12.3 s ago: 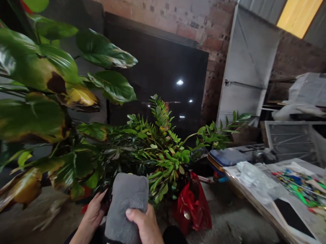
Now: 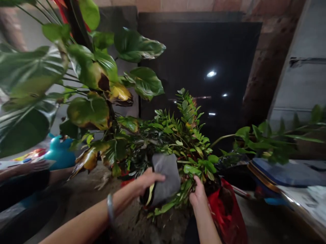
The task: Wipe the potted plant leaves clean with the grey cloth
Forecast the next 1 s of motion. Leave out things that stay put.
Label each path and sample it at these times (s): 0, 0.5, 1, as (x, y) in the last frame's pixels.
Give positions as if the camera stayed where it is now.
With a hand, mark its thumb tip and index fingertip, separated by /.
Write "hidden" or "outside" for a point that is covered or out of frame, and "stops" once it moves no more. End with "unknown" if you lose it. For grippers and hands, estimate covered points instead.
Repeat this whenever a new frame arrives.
grey cloth with yellow-green underside: (164, 178) (153, 177) hidden
left hand: (165, 176)/(165, 171) (153, 177)/(152, 167) unknown

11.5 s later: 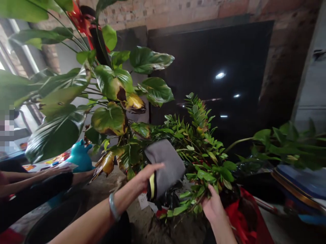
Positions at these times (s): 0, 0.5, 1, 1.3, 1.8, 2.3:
grey cloth with yellow-green underside: (165, 167) (171, 165) (184, 155) (191, 170) (160, 227) (161, 210)
left hand: (168, 166)/(166, 168) (173, 167)/(171, 165) (186, 156)/(183, 154) (184, 177)/(185, 170) (147, 240)/(156, 220) (148, 205)/(153, 201)

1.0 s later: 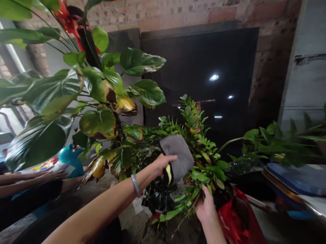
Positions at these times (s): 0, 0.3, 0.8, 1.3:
grey cloth with yellow-green underside: (177, 157) (183, 173) (151, 234) (152, 216)
left hand: (179, 158)/(176, 156) (176, 180)/(177, 172) outside/(148, 226) (137, 211)/(144, 206)

